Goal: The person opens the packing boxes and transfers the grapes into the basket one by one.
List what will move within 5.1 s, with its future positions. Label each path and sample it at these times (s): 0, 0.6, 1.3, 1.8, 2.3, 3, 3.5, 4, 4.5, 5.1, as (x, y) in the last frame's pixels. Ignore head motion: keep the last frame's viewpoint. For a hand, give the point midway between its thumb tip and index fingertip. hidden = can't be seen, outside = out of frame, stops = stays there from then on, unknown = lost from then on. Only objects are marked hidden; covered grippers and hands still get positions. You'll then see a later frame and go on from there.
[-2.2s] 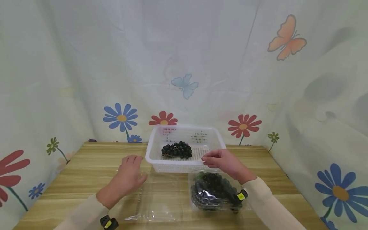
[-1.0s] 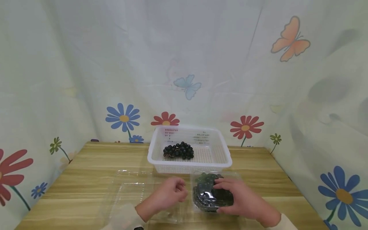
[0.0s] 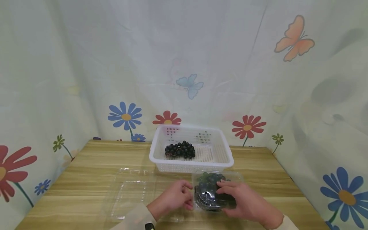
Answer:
right hand: (216, 199) (211, 199) (201, 199) (200, 198) (200, 197) (200, 197) (209, 199) (226, 197) (231, 197) (232, 196)

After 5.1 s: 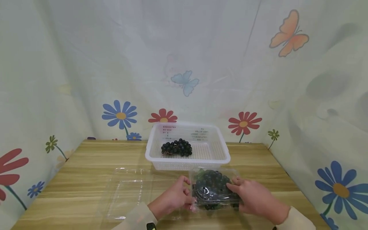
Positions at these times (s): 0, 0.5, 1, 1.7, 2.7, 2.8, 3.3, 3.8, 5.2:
clear plastic clamshell box: (217, 188) (216, 188) (218, 191) (220, 192) (228, 195) (228, 196) (228, 197) (228, 198) (225, 197)
left hand: (190, 190) (189, 191) (186, 190) (182, 189) (185, 179) (185, 178) (181, 174) (183, 195) (183, 190)
right hand: (229, 193) (229, 191) (233, 184) (244, 176) (262, 185) (264, 188) (264, 197) unknown

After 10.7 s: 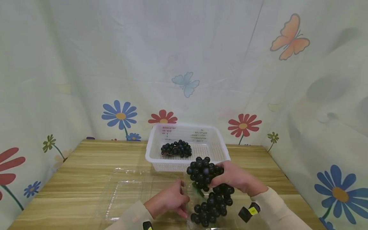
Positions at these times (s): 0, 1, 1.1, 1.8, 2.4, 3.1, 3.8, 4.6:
large bunch of dark grapes with green leaves: (211, 190) (214, 160) (214, 158) (211, 135) (208, 135) (203, 143) (200, 146) (199, 148)
right hand: (204, 174) (208, 153) (208, 151) (207, 131) (208, 126) (202, 134) (199, 141) (198, 145)

